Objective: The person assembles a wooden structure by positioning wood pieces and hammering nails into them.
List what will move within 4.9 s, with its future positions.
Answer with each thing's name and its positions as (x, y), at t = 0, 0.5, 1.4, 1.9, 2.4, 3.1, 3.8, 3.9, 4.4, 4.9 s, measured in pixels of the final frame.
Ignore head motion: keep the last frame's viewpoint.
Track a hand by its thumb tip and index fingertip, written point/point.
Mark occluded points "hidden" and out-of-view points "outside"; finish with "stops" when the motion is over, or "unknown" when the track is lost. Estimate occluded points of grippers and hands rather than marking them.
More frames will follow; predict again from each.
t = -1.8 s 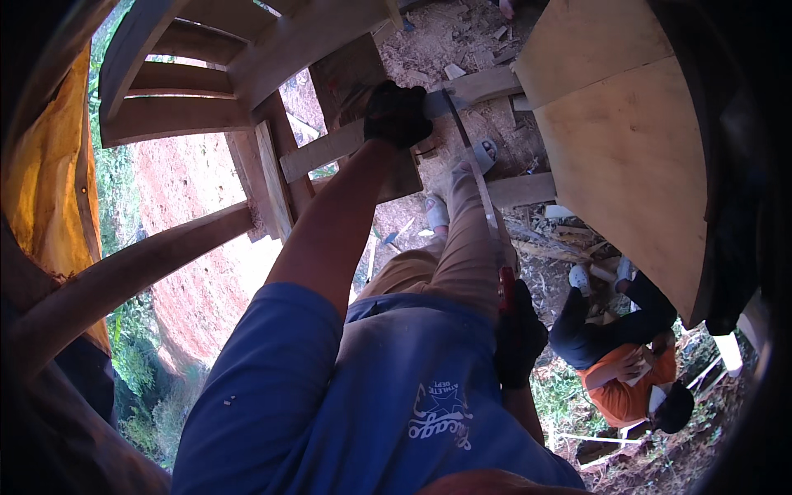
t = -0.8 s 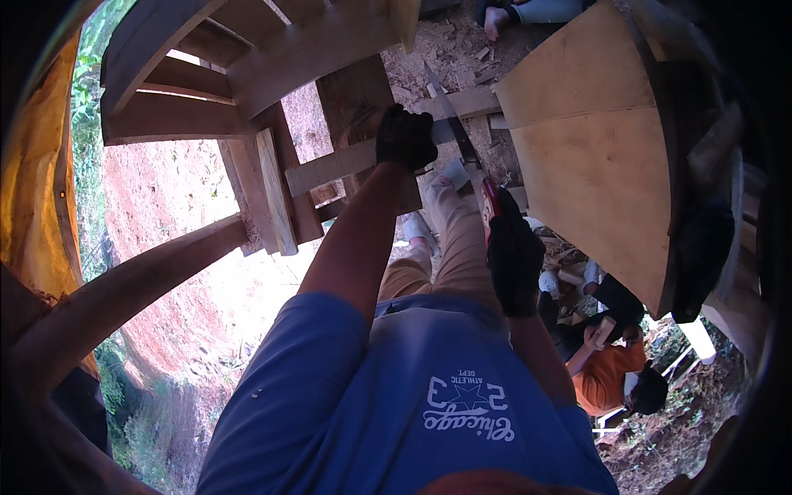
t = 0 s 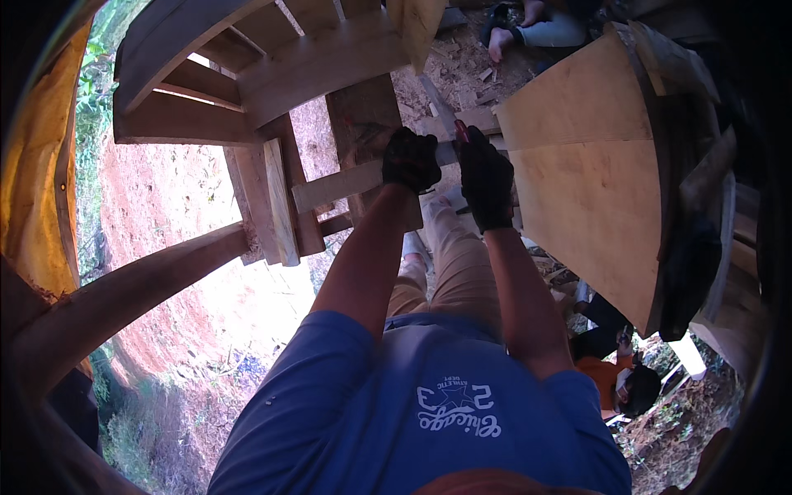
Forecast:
hand saw with red handle: (448, 118) (447, 120) (460, 165) (460, 161) (460, 161) (443, 130) (470, 174) (436, 116) stops
right hand: (467, 163)/(470, 143) (468, 168)/(471, 145) (482, 210)/(486, 185) (487, 209)/(489, 183) (484, 209)/(486, 183) (482, 188)/(478, 165) (500, 220)/(500, 197) (469, 162)/(468, 144) (475, 165)/(476, 146) (474, 170)/(475, 149)

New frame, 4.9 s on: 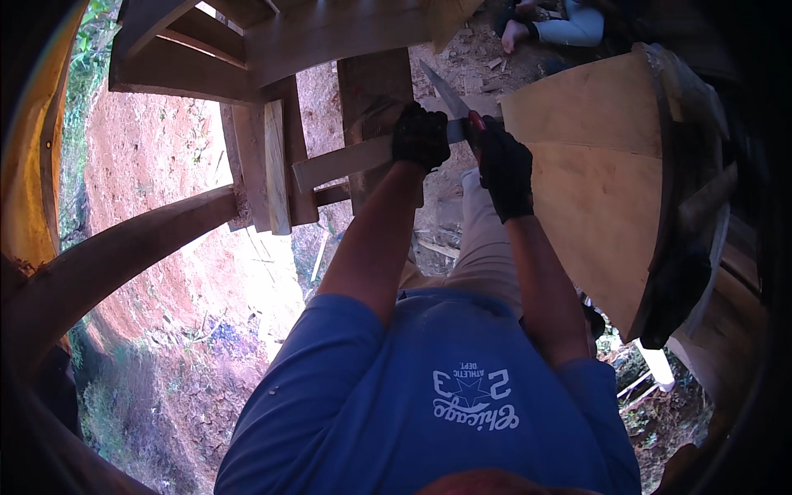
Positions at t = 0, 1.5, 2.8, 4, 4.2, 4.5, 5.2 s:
hand saw with red handle: (455, 105) (542, 221) (541, 255) (639, 251) (705, 310) (720, 287) (630, 200)
narrow flat wooden slat: (376, 152) (370, 150) (333, 66) (342, 81) (334, 68) stops
left hand: (438, 141)/(438, 133) (439, 136)/(438, 126) (362, 102)/(368, 77) (324, 88)/(344, 67) (311, 118)/(304, 84) (301, 184)/(264, 168) (299, 174)/(270, 166)
right hand: (485, 159)/(489, 138) (560, 292)/(568, 272) (550, 303)/(558, 291) (607, 350)/(636, 332) (667, 361)/(691, 349) (691, 327)/(707, 321) (626, 308)/(646, 296)

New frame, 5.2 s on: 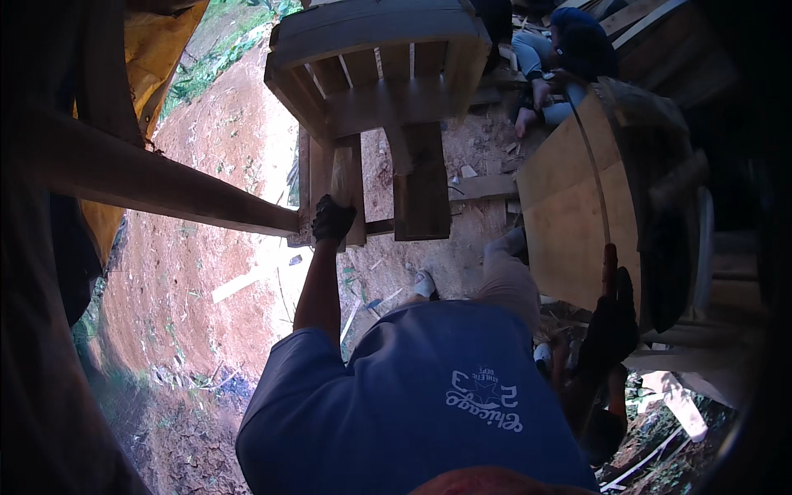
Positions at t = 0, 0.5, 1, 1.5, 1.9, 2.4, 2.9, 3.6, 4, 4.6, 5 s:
hand saw with red handle: (599, 192) (537, 272) (548, 263) (556, 219) (713, 224) (698, 211) hidden hidden hidden hidden hidden
narrow flat wooden slat: (394, 130) (394, 130) (394, 116) (392, 124) (403, 116) (343, 203) (334, 205) (334, 205) (334, 205) (334, 205) (334, 193)
pale wooden stick: (340, 183) (404, 134) (414, 129) (406, 141) (403, 151) (336, 183) (332, 190) (372, 189) (312, 188) (319, 193) (318, 199)
left hand: (355, 206)/(333, 198) (398, 130)/(373, 127) (398, 132)/(371, 131) (396, 131)/(374, 126) (397, 139)/(383, 141) (359, 203)/(338, 201) (346, 202)/(331, 199) (383, 207)/(360, 201) (327, 201)/(304, 198) (331, 206)/(312, 198) (350, 214)/(329, 204)
right hand: (622, 282)/(637, 267) (566, 309)/(578, 293) (559, 308)/(570, 293) (571, 313)/(585, 298) (684, 278)/(697, 268) (670, 251)/(682, 244) (677, 271)/(689, 267) (571, 294)/(583, 277) (544, 307)/(551, 298) (542, 294)/(548, 278) (530, 291)/(533, 276)

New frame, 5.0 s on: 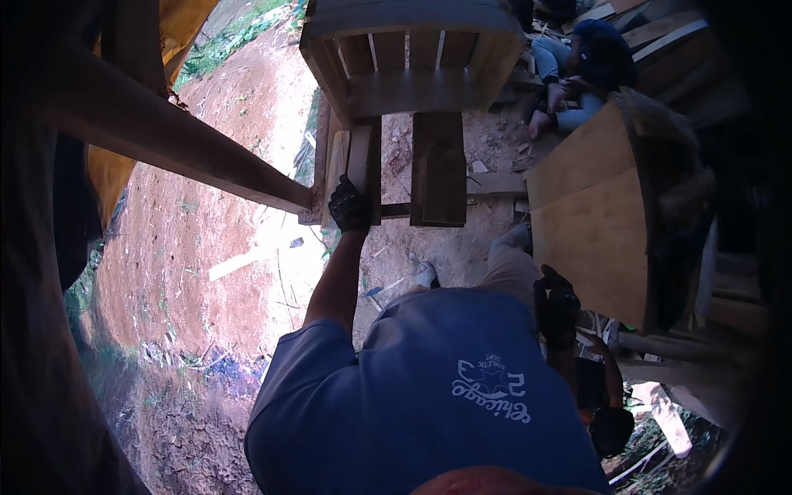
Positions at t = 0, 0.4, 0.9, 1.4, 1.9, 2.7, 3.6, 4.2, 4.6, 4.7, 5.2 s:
narrow flat wooden slat: (359, 167) (405, 126) (424, 98) (423, 142) stops
wide wooden board: (656, 116) (656, 116) (656, 116) (656, 116) (656, 116) (668, 128) (416, 131) (420, 126) (420, 128) (420, 127) (421, 118)
left hand: (366, 193)/(346, 181) (415, 158)/(385, 137) (424, 123)/(394, 106) (402, 117)/(373, 108) (417, 215)/(412, 197) (417, 174)/(416, 159) (368, 155)/(355, 143) (371, 153)/(356, 136) (372, 151)/(356, 141) (369, 151)/(352, 139) (343, 174)/(344, 165)
right hand: (542, 284)/(547, 270) (546, 291)/(551, 276) (565, 275)/(567, 267) (561, 235)/(561, 223) (625, 128)/(647, 110) (709, 171)/(723, 160) (479, 126)/(461, 126) (476, 129)/(465, 127) (473, 144)/(467, 140) (475, 144)/(469, 141) (594, 139)/(612, 133)

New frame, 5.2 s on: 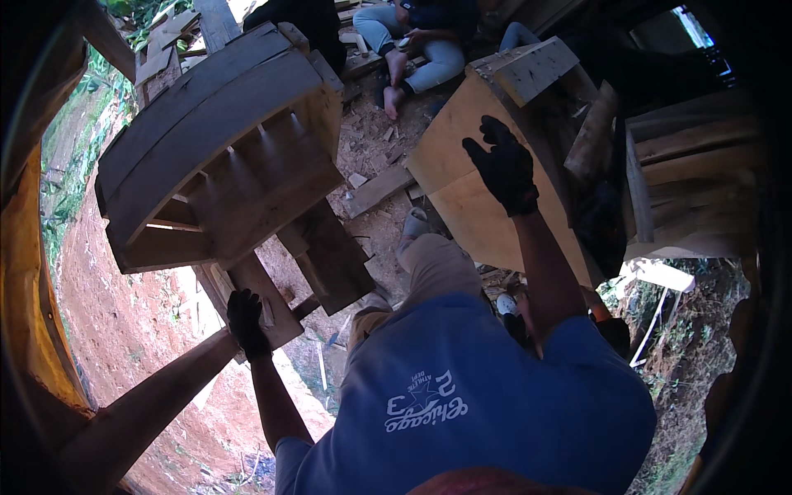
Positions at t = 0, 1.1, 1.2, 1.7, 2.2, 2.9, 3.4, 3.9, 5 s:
wide wooden board: (278, 213) (278, 213) (278, 213) (278, 213) (278, 213) (278, 213) (280, 218) (282, 225) (292, 223)
wooden board: hidden (573, 68) (583, 67) (467, 201) (303, 251) (301, 241) (305, 246) (307, 255) (319, 260)
left hand: (242, 304)/(237, 291) (278, 312)/(274, 297) (278, 305)/(274, 290) (267, 286)/(278, 270) (241, 283)/(242, 274) (231, 272)/(231, 265) (234, 271)/(234, 273) (239, 277)/(233, 282) (239, 299)/(230, 288)
right hand: (468, 141)/(485, 119) (563, 73)/(564, 61) (587, 84)/(587, 67) (580, 203)/(575, 176) (367, 225)/(353, 201) (347, 191)/(341, 185) (353, 186)/(347, 186) (360, 192)/(353, 193) (372, 193)/(366, 192)

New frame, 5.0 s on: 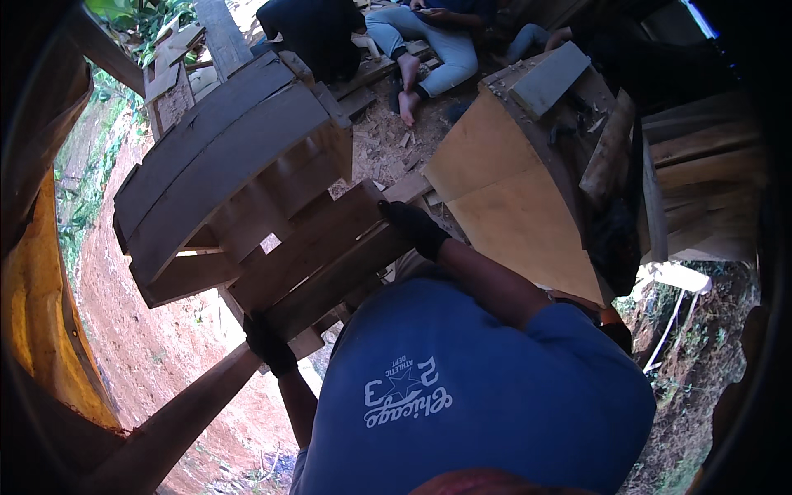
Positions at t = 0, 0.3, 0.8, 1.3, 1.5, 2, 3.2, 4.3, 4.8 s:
wide wooden board: (309, 245) (393, 199) (561, 88) stops
wooden board: (337, 280) (418, 247) (581, 132) stops
claw hammer: (569, 146) (569, 146) hidden hidden hidden hidden (583, 221) (406, 180) (376, 164)
left hand: (261, 317)/(252, 307) (311, 275)/(301, 266) (538, 116)/(521, 138) (503, 176)/(491, 172) (403, 264)/(406, 257) (296, 319)/(291, 317) (312, 228)/(291, 234) (315, 233)/(280, 234) (312, 236)/(282, 230)
right hand: (386, 213)/(381, 210) (496, 174)/(490, 175) (613, 70)/(623, 79) (584, 196)/(592, 191) (573, 215)/(587, 207) (583, 192)/(589, 198) (597, 252)/(606, 232) (418, 213)/(414, 198) (366, 176)/(356, 148)

